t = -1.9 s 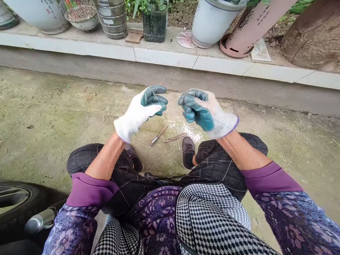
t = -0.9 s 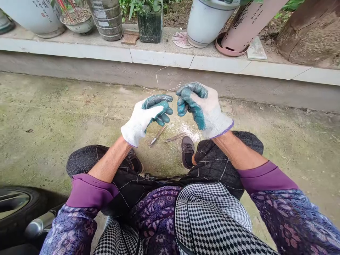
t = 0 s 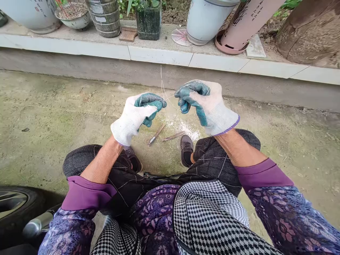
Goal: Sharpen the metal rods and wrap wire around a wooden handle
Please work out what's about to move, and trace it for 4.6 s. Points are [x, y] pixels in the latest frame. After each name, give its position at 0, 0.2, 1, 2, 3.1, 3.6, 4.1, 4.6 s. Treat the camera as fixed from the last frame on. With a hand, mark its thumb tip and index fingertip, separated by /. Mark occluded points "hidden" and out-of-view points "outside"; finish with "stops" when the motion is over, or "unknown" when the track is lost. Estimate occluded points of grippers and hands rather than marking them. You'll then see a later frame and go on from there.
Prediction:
thin metal wire: [164, 92] [168, 91] [179, 90] [174, 89] [179, 84] [176, 91] [159, 102] [164, 98]
left hand: [162, 107]/[164, 105] [161, 103]/[159, 104] [162, 106]/[163, 105] [158, 102]/[159, 102] [163, 110]/[162, 108] [156, 109]/[155, 108] [157, 109]/[156, 104] [159, 108]/[160, 102]
right hand: [177, 87]/[180, 96] [181, 88]/[183, 96] [175, 89]/[179, 95] [172, 103]/[172, 105] [176, 102]/[173, 105] [205, 79]/[202, 75] [168, 105]/[168, 106] [172, 100]/[170, 105]

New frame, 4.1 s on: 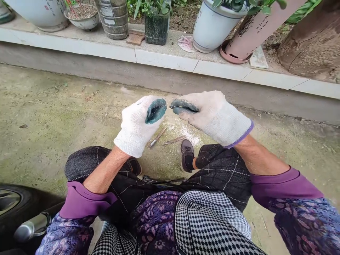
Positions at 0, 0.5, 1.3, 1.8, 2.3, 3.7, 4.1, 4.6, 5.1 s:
thin metal wire: [167, 107] [174, 104] [177, 117] [177, 114] [174, 109] [166, 112] [165, 113] [170, 115] [171, 116]
left hand: [165, 114]/[165, 108] [168, 113]/[169, 107] [170, 125]/[166, 123] [164, 121]/[165, 118] [158, 119]/[160, 115] [162, 115]/[165, 113] [162, 119]/[165, 116] [160, 121]/[163, 118] [164, 117]/[162, 119]
right hand: [176, 110]/[176, 111] [184, 106]/[180, 111] [187, 119]/[179, 119] [186, 120]/[178, 118] [189, 113]/[179, 106] [180, 112]/[176, 106] [181, 112]/[178, 109] [182, 117]/[176, 120] [182, 118]/[178, 119]

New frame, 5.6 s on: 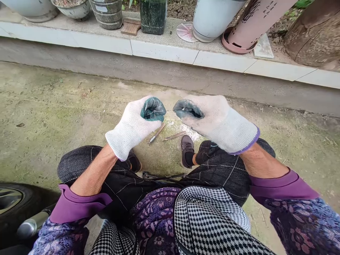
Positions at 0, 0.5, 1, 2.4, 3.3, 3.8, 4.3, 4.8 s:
thin metal wire: [167, 112] [170, 115] [175, 116] [165, 109] [165, 116] [165, 112] [164, 117] [163, 112]
left hand: [156, 119]/[162, 116] [160, 115]/[161, 114] [162, 119]/[162, 114] [164, 117]/[163, 115] [161, 123]/[162, 121] [166, 118]/[163, 115] [165, 125]/[163, 123] [158, 112]/[160, 106]
right hand: [183, 114]/[177, 115] [182, 119]/[179, 120] [184, 118]/[188, 118] [180, 109]/[184, 113] [173, 119]/[171, 124] [175, 116]/[175, 121] [171, 120]/[171, 124] [174, 113]/[172, 115]

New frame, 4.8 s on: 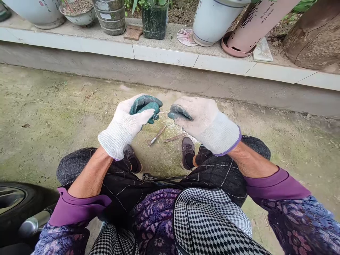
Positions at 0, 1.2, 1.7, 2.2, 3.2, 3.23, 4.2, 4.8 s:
thin metal wire: [163, 113] [163, 107] [163, 110] [164, 110] [160, 114] [160, 114] [173, 107] [178, 100]
left hand: [158, 113]/[160, 108] [160, 111]/[157, 111] [160, 109]/[158, 107] [163, 109]/[159, 108] [157, 100]/[157, 101] [157, 101]/[157, 102] [159, 117]/[159, 111] [152, 109]/[155, 105]
right hand: [174, 114]/[171, 117] [173, 110]/[169, 111] [163, 116]/[166, 117] [161, 112]/[170, 115] [161, 122]/[166, 119] [162, 122]/[166, 119] [182, 97]/[181, 103] [200, 93]/[202, 97]

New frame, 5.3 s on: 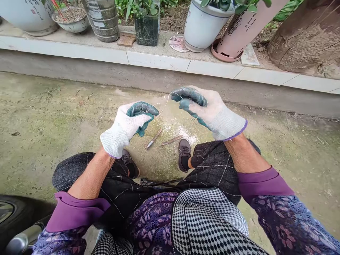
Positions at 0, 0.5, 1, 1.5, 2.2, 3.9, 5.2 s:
thin metal wire: [167, 100] [154, 81] [164, 99] [173, 109] [158, 117] [155, 107] [149, 96]
left hand: [154, 118]/[156, 115] [148, 110]/[151, 104] [147, 108]/[147, 99] [146, 107]/[147, 101] [146, 108]/[150, 107] [143, 112]/[146, 115] [142, 86]/[147, 96]
right hand: [176, 106]/[172, 102] [165, 113]/[165, 116] [176, 124]/[168, 126] [205, 104]/[198, 110] [171, 130]/[170, 130] [162, 97]/[158, 100] [148, 112]/[152, 110]

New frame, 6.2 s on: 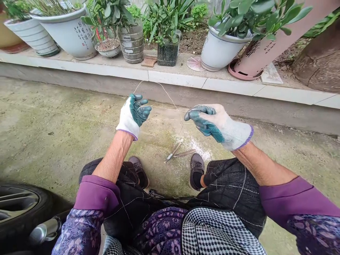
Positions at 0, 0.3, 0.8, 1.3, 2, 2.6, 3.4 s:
thin metal wire: [162, 87] [162, 106] [173, 110] [157, 95] [160, 97] [171, 113] [171, 116]
left hand: [134, 91]/[140, 97] [137, 100]/[137, 102] [158, 109]/[156, 112] [153, 108]/[154, 113] [152, 113]/[154, 115] [161, 123]/[165, 122] [161, 118]/[165, 120]
right hand: [187, 116]/[188, 121] [194, 113]/[193, 117] [187, 102]/[185, 105] [179, 110]/[181, 111] [185, 110]/[182, 108] [174, 112]/[174, 115] [170, 120]/[166, 121]

